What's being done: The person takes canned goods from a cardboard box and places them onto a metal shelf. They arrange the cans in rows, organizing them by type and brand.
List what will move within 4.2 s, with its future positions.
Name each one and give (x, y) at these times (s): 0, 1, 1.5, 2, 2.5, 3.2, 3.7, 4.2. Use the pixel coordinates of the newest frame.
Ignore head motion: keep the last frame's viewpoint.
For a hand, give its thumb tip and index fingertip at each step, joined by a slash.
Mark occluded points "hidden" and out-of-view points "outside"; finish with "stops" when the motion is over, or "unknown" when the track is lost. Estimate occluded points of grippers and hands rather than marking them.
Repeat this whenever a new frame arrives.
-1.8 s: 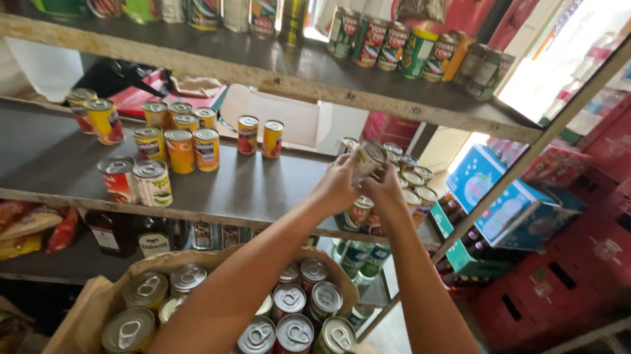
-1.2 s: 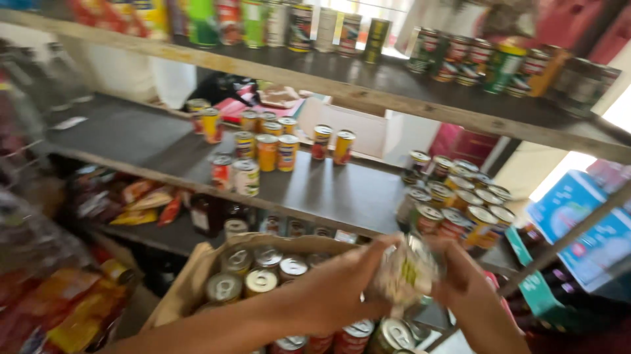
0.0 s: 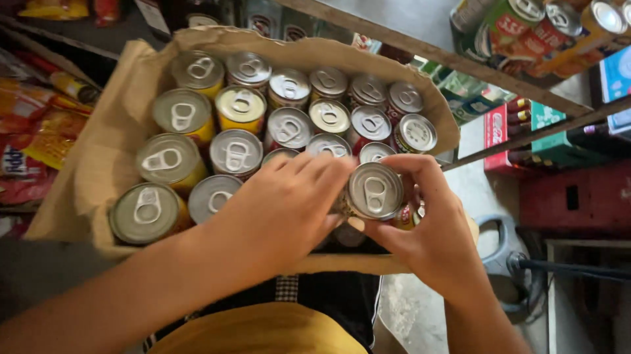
pale-label pull-tab can: (373, 194) (366, 213) (355, 223) stops
white and green label can: outside outside outside outside outside outside outside (395, 153)
left hand: (340, 229)/(354, 167) (319, 241)/(332, 209) (309, 224)/(309, 218) outside outside outside outside (356, 213)/(381, 77)
right hand: (363, 223)/(388, 165) (353, 228)/(371, 190) (353, 221)/(363, 190) outside outside outside outside (386, 180)/(417, 118)

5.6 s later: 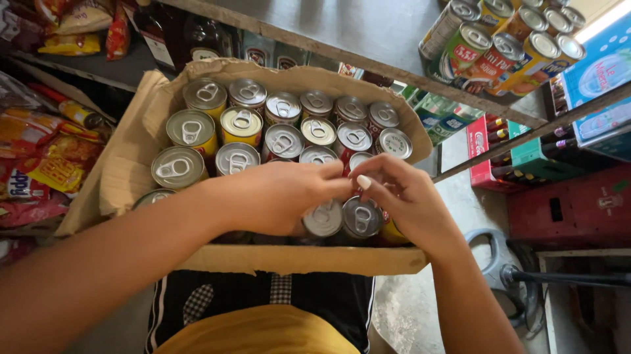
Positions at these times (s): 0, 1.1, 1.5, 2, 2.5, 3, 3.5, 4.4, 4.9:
green 555 sardine can: (463, 52) (463, 52) (471, 54) (479, 63) (452, 49) (305, 190) (282, 215) (284, 221) (284, 221)
left hand: (305, 240)/(355, 191) (430, 94)/(446, 50) (456, 76)/(455, 41) (462, 81)/(468, 36) (438, 94)/(445, 10) (320, 230)/(305, 161) (272, 244)/(280, 183) (240, 234)/(275, 205) (339, 138)/(355, 97)
right hand: (362, 180)/(358, 177) (511, 83)/(534, 56) (477, 83)/(498, 50) (473, 83)/(494, 74) (440, 79)/(504, 17) (343, 181)/(339, 130) (328, 245)/(311, 199) (313, 248)/(304, 209) (487, 90)/(498, 76)

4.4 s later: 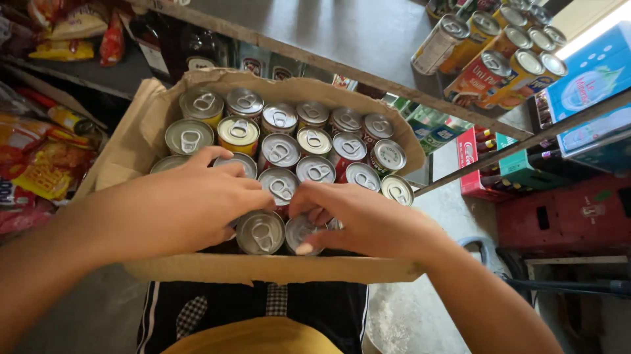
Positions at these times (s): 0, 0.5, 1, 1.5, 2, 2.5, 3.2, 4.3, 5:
pale-label pull-tab can: (361, 228) (361, 228) (361, 228) (361, 228) (361, 228) (361, 228) (361, 228) (361, 228) (378, 236)
orange-red Uni-Pak squid can: (479, 79) (479, 79) (479, 79) (484, 77) (524, 82) (382, 168) (360, 198) (344, 204) (343, 217)
left hand: (232, 238)/(266, 209) (329, 144)/(345, 105) (443, 71)/(456, 41) (485, 86)/(484, 71) (501, 130)/(550, 84) (309, 205)/(335, 159) (304, 195)/(319, 166) (338, 229)/(358, 185) (335, 231)/(360, 209)
right hand: (303, 252)/(295, 214) (469, 100)/(479, 87) (483, 106)/(516, 80) (472, 98)/(508, 71) (540, 93)/(562, 76) (400, 196)/(421, 139) (363, 224)/(362, 163) (363, 262)/(378, 225) (378, 250)/(383, 213)

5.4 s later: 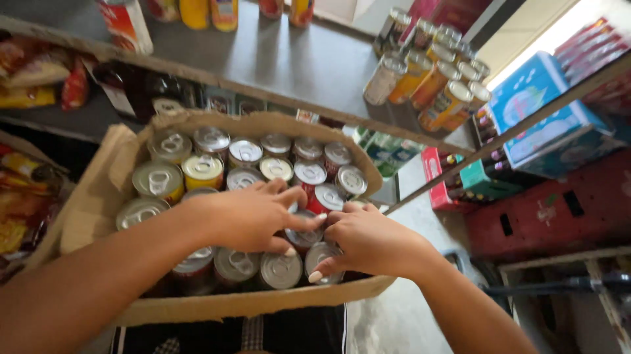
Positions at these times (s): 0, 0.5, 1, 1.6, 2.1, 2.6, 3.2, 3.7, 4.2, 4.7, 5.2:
pale-label pull-tab can: (323, 263) (308, 267) hidden hidden hidden hidden hidden hidden hidden hidden hidden
red and white Uni-Pak can: (125, 26) (125, 26) (125, 26) (234, 35) (322, 61) (347, 64) stops
yellow Argentina meat loaf can: (194, 14) (194, 14) (194, 14) (194, 14) (194, 14) (194, 14) outside (206, 10) (205, 23) (209, 35) (222, 33)
yellow Argentina meat loaf can: (224, 15) (224, 15) (224, 15) (224, 15) (224, 15) (224, 15) (229, 4) (239, 43) (244, 52) (261, 50) (259, 52)
left hand: (286, 256)/(321, 225) (222, 58)/(226, 20) (110, 23)/outside (213, 75)/(211, 27) (239, 93)/(241, 52) outside outside (209, 8)/outside (210, 15)/outside (201, 34)/outside (215, 37)/outside
right hand: (321, 278)/(342, 247) (333, 115)/(339, 112) (289, 52)/(295, 34) (219, 40)/(233, 3) (313, 69)/(339, 42) (291, 53)/outside (219, 10)/outside (223, 47)/(247, 31) (232, 68)/(246, 48) (245, 59)/(259, 43) (245, 62)/(258, 47)

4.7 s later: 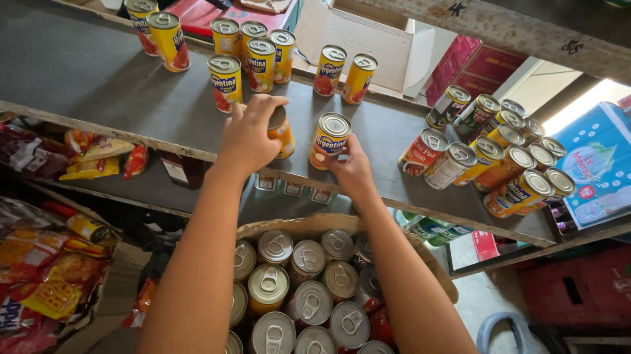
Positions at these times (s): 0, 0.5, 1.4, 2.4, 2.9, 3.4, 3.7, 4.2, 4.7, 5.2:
yellow Argentina meat loaf can: (279, 132) (291, 128) (290, 119) (305, 134) (304, 133) (319, 141) (325, 151) (324, 153) stops
yellow Argentina meat loaf can: (329, 141) (327, 141) (331, 139) (334, 134) (333, 137) (374, 107) (337, 97) (346, 103) (342, 102) (340, 103)
left hand: (276, 140)/(283, 101) (288, 139)/(280, 104) (305, 138)/(279, 106) (309, 151)/(299, 119) (307, 151)/(299, 117) (323, 162)/(316, 124) (327, 164)/(324, 125) stops
right hand: (316, 155)/(329, 137) (316, 157)/(327, 139) (316, 158)/(334, 134) (330, 151)/(341, 128) (328, 155)/(341, 129) (349, 128)/(382, 99) (327, 131)/(344, 105) (331, 134)/(350, 106) (330, 139)/(349, 105) (324, 139)/(347, 107)

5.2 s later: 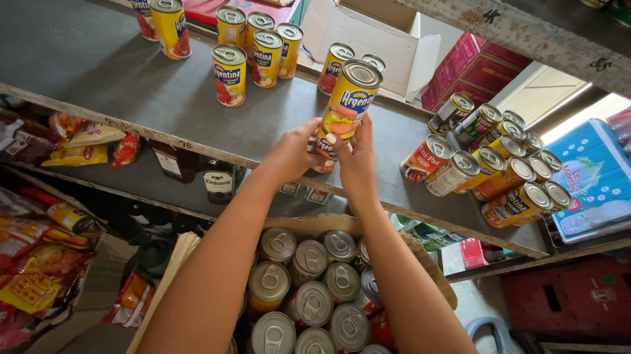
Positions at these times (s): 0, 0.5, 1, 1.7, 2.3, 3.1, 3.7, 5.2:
yellow Argentina meat loaf can: (324, 151) (326, 150) (350, 150) (388, 148) (373, 145) (358, 146) (323, 143) (169, 87)
yellow Argentina meat loaf can: (350, 100) (352, 101) (379, 101) (425, 106) (424, 97) (371, 99) (328, 34) (109, 78)
left hand: (329, 161)/(328, 121) (329, 159)/(328, 124) (336, 158)/(327, 122) (312, 122)/(310, 101) (245, 72)/(232, 46) (361, 127)/(338, 79) (327, 63)/(311, 27) (126, 102)/(96, 65)
right hand: (331, 136)/(355, 105) (328, 140)/(340, 122) (352, 137)/(362, 119) (397, 132)/(437, 114) (391, 113)/(432, 102) (342, 134)/(357, 132) (316, 155)/(330, 134) (163, 109)/(172, 78)

